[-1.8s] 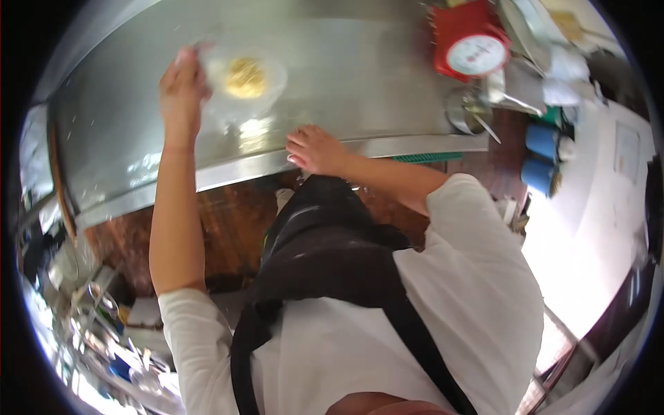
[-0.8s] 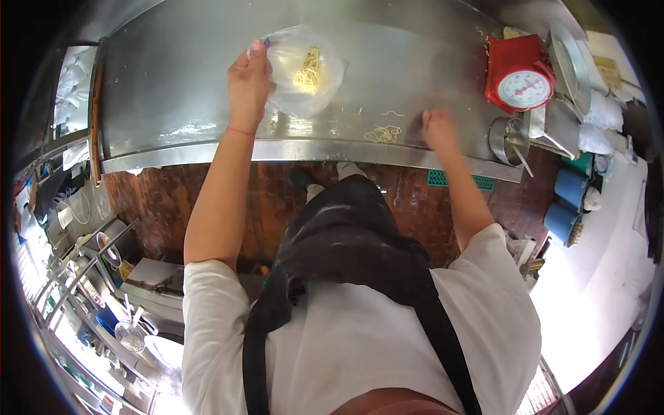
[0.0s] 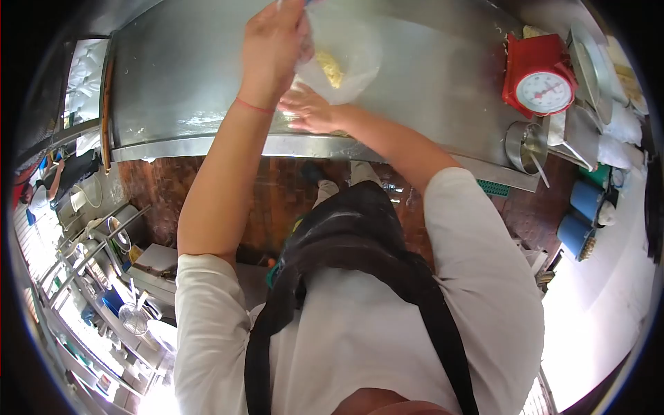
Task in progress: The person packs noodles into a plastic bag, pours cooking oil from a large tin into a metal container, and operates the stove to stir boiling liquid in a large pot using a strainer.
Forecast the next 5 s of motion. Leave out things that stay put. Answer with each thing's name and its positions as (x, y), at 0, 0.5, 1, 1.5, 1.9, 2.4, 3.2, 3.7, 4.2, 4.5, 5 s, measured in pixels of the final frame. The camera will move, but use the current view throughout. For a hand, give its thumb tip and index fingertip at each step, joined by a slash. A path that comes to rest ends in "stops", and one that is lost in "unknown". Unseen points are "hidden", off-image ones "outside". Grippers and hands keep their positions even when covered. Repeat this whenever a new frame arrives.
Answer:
clear plastic bag of noodles: (336, 60) (355, 81) (347, 82) outside (529, 21) (529, 21) (529, 21) (529, 21) hidden hidden hidden
small metal oil pot with ladle: (526, 146) (526, 146) (526, 146) (526, 146) (526, 146) (524, 143) (593, 193) (605, 197) (611, 178) (612, 164) (608, 152)
left hand: outside/(322, 6) (314, 27)/(338, 39) (334, 19)/(349, 39) (507, 76)/(499, 38) (479, 161)/(477, 143) (526, 150)/(517, 152) (602, 195)/(599, 193) (611, 197)/(609, 195) (616, 177)/(614, 173) (616, 165)/(614, 159) (613, 162)/(610, 159)
right hand: (297, 127)/(286, 105) (434, 139)/(437, 140) (412, 107)/(425, 75) (497, 17)/(514, 13) (505, 212)/(515, 205) (462, 309)/(464, 307) (513, 275)/(511, 275) (568, 246)/(567, 247) (621, 187)/(621, 184) (619, 171)/(619, 164) (618, 156)/(618, 145)

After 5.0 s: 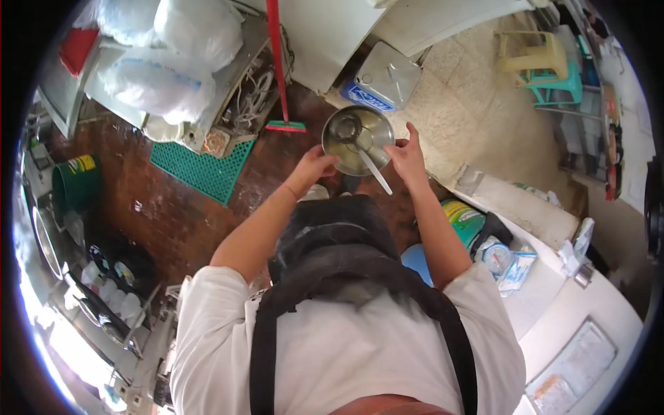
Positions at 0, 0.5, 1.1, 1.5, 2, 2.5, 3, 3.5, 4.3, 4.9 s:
small metal oil pot with ladle: (357, 140) (325, 116) (328, 109) (334, 110) (338, 118) (328, 137) (314, 143) (314, 155) stops
large blue and silver oil tin: (383, 79) (383, 79) (384, 89) (383, 88) (377, 89) (366, 105) (357, 116) (354, 126) (349, 125) (345, 125)
left hand: (336, 156)/(336, 151) (306, 135)/(306, 130) (315, 123)/(314, 120) (322, 123)/(320, 122) (326, 131)/(324, 130) (320, 148)/(318, 147) (306, 155)/(305, 154) (307, 168)/(307, 166) stops
right hand: (388, 148)/(410, 125) (377, 102)/(385, 95) (380, 73)/(392, 65) (381, 73)/(385, 76) (375, 85)/(377, 87) (364, 111)/(368, 115) (351, 129)/(355, 135) (344, 138)/(348, 143) stops

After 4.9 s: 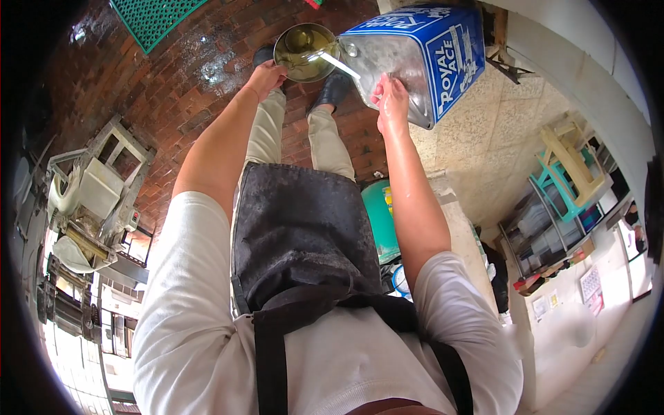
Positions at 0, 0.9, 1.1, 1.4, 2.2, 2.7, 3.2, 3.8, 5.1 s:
small metal oil pot with ladle: (307, 52) (349, 29) (382, 21) (395, 31) (83, 150) hidden hidden hidden hidden
large blue and silver oil tin: (411, 60) (456, 56) (480, 62) (483, 60) (543, 202) (543, 202) hidden hidden hidden
left hand: (285, 69)/(287, 67) (325, 43)/(327, 38) (354, 33)/(358, 29) (366, 45)/(371, 38) (75, 245)/(81, 220) unknown
right hand: (385, 72)/(382, 82) (454, 60)/(451, 67) (487, 63)/(485, 66) (501, 60)/(498, 60) (92, 167)/(117, 85) unknown

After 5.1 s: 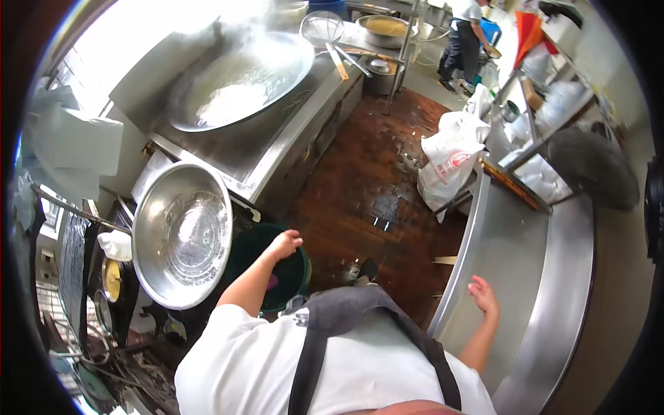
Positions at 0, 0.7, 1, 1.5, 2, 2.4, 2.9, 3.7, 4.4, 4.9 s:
steel water dipper with handle: hidden hidden hidden hidden outside (285, 1) (262, 215) (282, 262) (258, 225) (235, 148)
left hand: (300, 242)/(296, 236) (299, 201)/(299, 205) (308, 94)/(308, 98) (310, 60)/(312, 62) (325, 58)/(326, 60) (321, 38)/(320, 42) (276, 182)/(277, 184) (296, 263)/(298, 266) (290, 223)/(291, 230) (262, 151)/(260, 160)
right hand: (469, 285)/(473, 276) (395, 63)/(391, 65) (389, 15)/(381, 23) outside outside (334, 1)/(325, 7) (283, 138)/(273, 143) (265, 179)/(245, 175) (259, 172)/(246, 173) (235, 157)/(231, 158)

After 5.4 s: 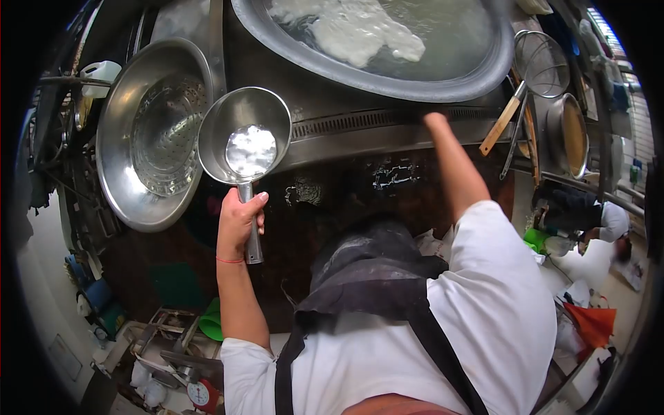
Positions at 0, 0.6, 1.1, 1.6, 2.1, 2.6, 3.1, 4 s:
steel water dipper with handle: (245, 136) (238, 129) (214, 102) (216, 95) (211, 73) (139, 217) (192, 278) (228, 218)
left hand: (266, 193)/(260, 189) (257, 181)/(246, 189) (236, 154)/(222, 162) (241, 139)/(221, 147) (233, 136)/(222, 134) (181, 237)/(182, 241) (220, 291)/(218, 294) (244, 231)/(242, 230)
right hand: (416, 94)/(418, 90) (289, 127)/(285, 122) (279, 96)/(281, 94) (282, 97)/(283, 97) (298, 103)/(299, 100) (294, 139)/(294, 138) (357, 116)/(361, 112) (250, 142)/(249, 139)

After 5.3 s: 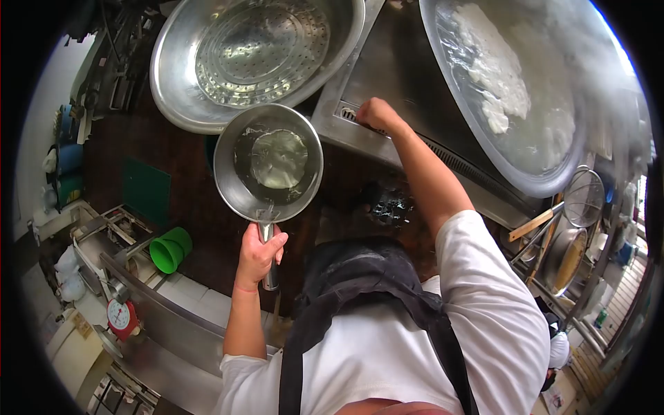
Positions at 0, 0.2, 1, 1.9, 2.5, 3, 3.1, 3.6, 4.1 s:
steel water dipper with handle: (269, 163) (287, 149) hidden (298, 140) (313, 131) (330, 67) (332, 60) (262, 44) (204, 166)
left hand: (285, 234)/(277, 231) (301, 224)/(292, 222) unknown
right hand: (362, 113)/(361, 113) (358, 110)/(355, 109) (349, 121)/(355, 111) (355, 116)/(364, 108) (351, 98)/(355, 97) (355, 85)/(358, 85) (360, 89)/(364, 88) (434, 134)/(437, 122) (347, 132)/(367, 111)

